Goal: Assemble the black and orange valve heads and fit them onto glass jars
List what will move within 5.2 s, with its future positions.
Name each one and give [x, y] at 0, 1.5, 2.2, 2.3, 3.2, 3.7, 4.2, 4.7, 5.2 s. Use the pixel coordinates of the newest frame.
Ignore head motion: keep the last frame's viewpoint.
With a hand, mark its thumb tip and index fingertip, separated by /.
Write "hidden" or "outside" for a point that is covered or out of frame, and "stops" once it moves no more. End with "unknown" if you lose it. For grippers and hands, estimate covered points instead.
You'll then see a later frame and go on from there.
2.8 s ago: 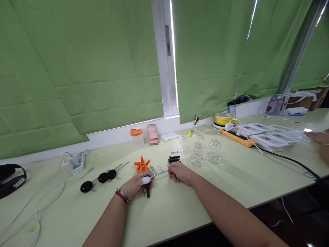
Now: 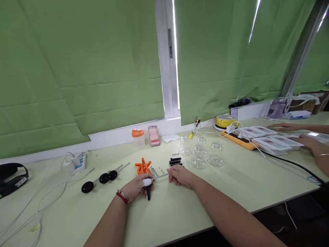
black valve head with metal rod: [149, 185] [122, 172] [125, 175] stops
black plastic tube: hidden hidden hidden hidden [173, 173] [162, 186] [162, 186] [160, 181] [156, 178]
left hand: [154, 180]/[154, 182] [127, 169]/[122, 168] [128, 169]/[123, 170] [128, 168]/[123, 166] [152, 178]/[151, 181] [161, 190]/[163, 187] [156, 191]/[159, 189] [155, 186]/[157, 185] [153, 179]/[153, 179]
right hand: [166, 169]/[170, 179] [168, 167]/[168, 175] [167, 167]/[169, 176] [166, 168]/[169, 176] [176, 174]/[174, 172] [177, 164]/[173, 165] [179, 170]/[176, 170] [171, 174]/[166, 174] [170, 173]/[164, 173]

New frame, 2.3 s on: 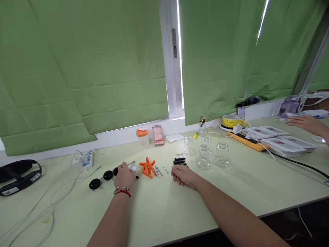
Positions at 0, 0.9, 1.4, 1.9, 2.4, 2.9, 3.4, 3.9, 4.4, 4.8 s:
black plastic tube: hidden [177, 172] [167, 185] [166, 185] [164, 180] [160, 177] [156, 177] [159, 177] stops
left hand: [133, 166]/[128, 165] [156, 177]/[156, 179] [165, 189]/[167, 187] [160, 190]/[163, 188] [160, 185]/[161, 184] [157, 178]/[157, 178] [162, 180]/[159, 180] [165, 182]/[162, 183] stops
right hand: [171, 167]/[173, 176] [180, 174]/[178, 172] [181, 164]/[178, 165] [183, 169]/[180, 169] [176, 174]/[170, 173] [174, 173]/[168, 172] [178, 174]/[175, 171] stops

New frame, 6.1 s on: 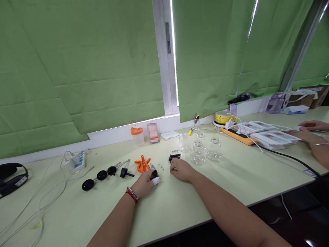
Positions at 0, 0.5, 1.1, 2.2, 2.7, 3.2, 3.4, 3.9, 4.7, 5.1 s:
black plastic tube: [155, 174] [160, 176] [160, 176] [159, 175] [158, 175] [157, 176] [158, 177] [159, 187] [154, 188] [155, 191]
black plastic tube: hidden hidden hidden hidden [176, 161] [176, 161] [176, 161] [174, 162] [166, 170] [162, 174]
right hand: [173, 172]/[171, 174] [163, 171]/[161, 172] [163, 172]/[161, 173] [163, 168]/[158, 166] [163, 172]/[160, 174] [163, 176]/[161, 176] [163, 175]/[159, 176] [179, 161]/[174, 160] [170, 172]/[167, 170] [173, 162]/[170, 161]

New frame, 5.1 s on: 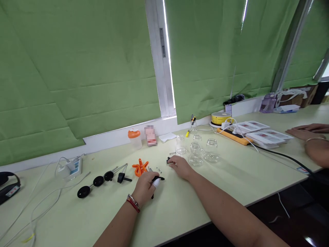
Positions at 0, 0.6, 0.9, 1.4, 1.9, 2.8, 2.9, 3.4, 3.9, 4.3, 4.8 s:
left hand: [158, 180]/[161, 177] [160, 180]/[160, 184] [161, 182]/[161, 184] [162, 184]/[162, 173] [161, 181]/[162, 177] [161, 181]/[163, 173] [161, 182]/[163, 174] [161, 182]/[163, 176] [162, 182]/[164, 182] stops
right hand: [170, 165]/[168, 165] [173, 170]/[169, 171] [167, 174]/[162, 177] [172, 173]/[169, 173] [171, 176]/[169, 176] [167, 172]/[166, 169] [169, 174]/[167, 170] [169, 183]/[166, 181] [163, 172]/[163, 173] [161, 176]/[160, 176] [162, 178]/[162, 176]

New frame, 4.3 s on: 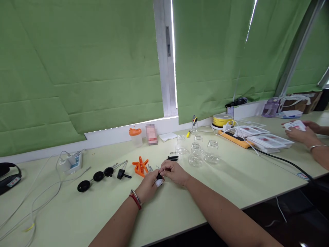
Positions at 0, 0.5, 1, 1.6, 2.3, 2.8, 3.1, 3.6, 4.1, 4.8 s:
black plastic tube: hidden hidden hidden hidden hidden [151, 184] [155, 186] [154, 186] [148, 185] [152, 191]
black plastic tube: [159, 176] [159, 176] [159, 176] [159, 176] [158, 177] [159, 183] [159, 184] [157, 185] [152, 185] [154, 190]
black plastic tube: [172, 160] [172, 160] [172, 160] [172, 160] [172, 160] [172, 160] [172, 160] [168, 163] [164, 170] [160, 179]
left hand: [162, 179]/[163, 180] [162, 180]/[163, 180] [162, 180]/[163, 179] [162, 180]/[163, 180] [161, 182]/[163, 177] [161, 191]/[159, 174] [161, 191]/[161, 173] [162, 191]/[163, 190] [154, 194]/[156, 187] [159, 176]/[158, 177]
right hand: [161, 174]/[160, 174] [163, 176]/[162, 174] [163, 166]/[160, 161] [161, 171]/[158, 167] [161, 179]/[161, 176] [157, 177]/[159, 176] [159, 176]/[159, 178] [171, 165]/[168, 164] [167, 171]/[163, 170] [175, 160]/[170, 158]

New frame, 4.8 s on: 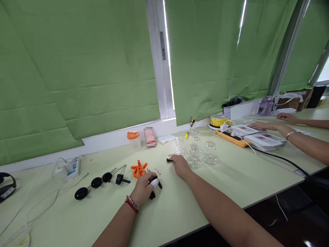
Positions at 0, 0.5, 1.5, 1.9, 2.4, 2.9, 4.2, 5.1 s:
right hand: [174, 162]/[169, 161] [172, 167]/[168, 169] [169, 175]/[163, 173] [172, 176]/[168, 174] [171, 176]/[168, 172] [172, 174]/[171, 171] [159, 177]/[158, 178] [159, 177]/[158, 178]

